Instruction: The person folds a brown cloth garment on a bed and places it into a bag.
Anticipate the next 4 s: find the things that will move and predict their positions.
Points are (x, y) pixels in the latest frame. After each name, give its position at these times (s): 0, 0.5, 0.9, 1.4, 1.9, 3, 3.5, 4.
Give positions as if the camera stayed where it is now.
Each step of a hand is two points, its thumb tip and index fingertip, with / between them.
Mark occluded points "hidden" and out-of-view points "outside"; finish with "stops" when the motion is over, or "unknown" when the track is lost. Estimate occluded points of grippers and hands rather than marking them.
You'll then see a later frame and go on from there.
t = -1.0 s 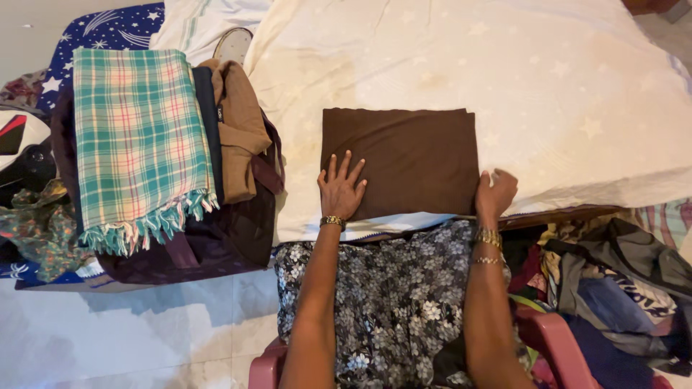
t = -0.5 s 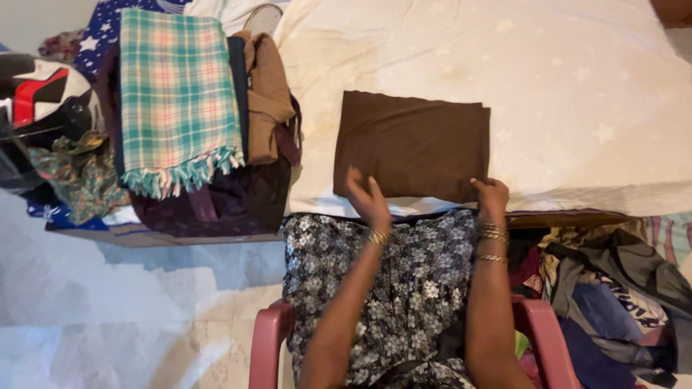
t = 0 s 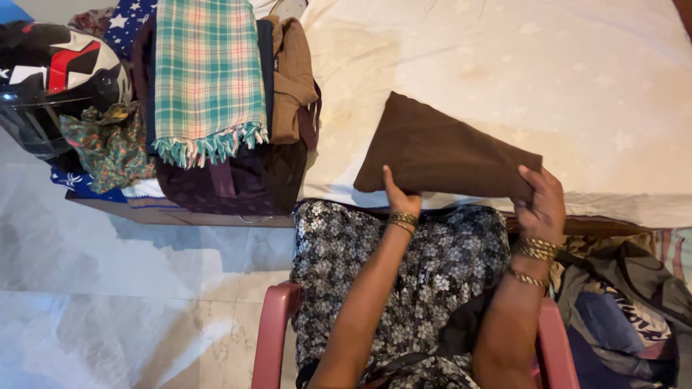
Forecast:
folded brown garment: (443, 155) (463, 143) (107, 11) (210, 94) (218, 86) (220, 105) stops
left hand: (386, 168)/(400, 161) (368, 146)/(365, 137) (52, 69)/(63, 50) (256, 139)/(251, 135) (270, 124)/(259, 121) (253, 111)/(202, 91) (254, 123)/(208, 103) unknown
right hand: (525, 167)/(524, 165) (524, 103)/(529, 97) outside (251, 23)/(256, 8) outside (185, 73)/(181, 37) (249, 125)/(235, 96) (529, 226)/(529, 206)

